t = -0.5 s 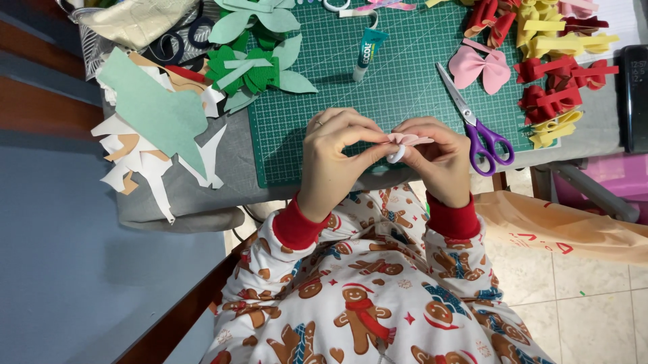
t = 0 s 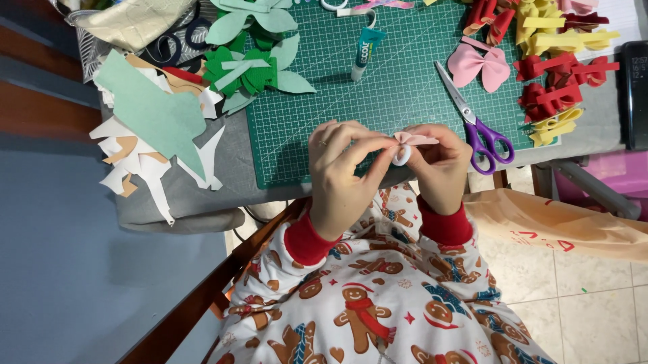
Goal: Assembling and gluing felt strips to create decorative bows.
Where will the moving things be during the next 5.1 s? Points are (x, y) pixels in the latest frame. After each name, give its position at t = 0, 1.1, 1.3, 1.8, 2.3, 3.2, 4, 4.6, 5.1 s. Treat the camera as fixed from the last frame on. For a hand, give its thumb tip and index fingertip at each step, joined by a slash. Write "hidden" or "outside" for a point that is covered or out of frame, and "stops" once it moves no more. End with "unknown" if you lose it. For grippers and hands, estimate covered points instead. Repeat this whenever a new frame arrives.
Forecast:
pink felt bow with white hair elastic: (407, 144) (410, 151) (409, 151) (413, 154) (417, 143) (409, 140) (404, 124) stops
left hand: (394, 149)/(390, 146) (394, 161)/(398, 155) (395, 160)/(397, 154) (398, 164)/(399, 158) (401, 168)/(406, 146) (403, 152)/(397, 144) (390, 138)/(395, 120) (395, 129)/(396, 122) (398, 138)/(396, 131)
right hand: (400, 149)/(405, 137) (406, 149)/(432, 138) (407, 149)/(433, 139) (408, 153)/(434, 143) (418, 150)/(431, 148) (411, 148)/(423, 136) (409, 136)/(417, 118) (410, 133)/(424, 108) (409, 136)/(454, 131)

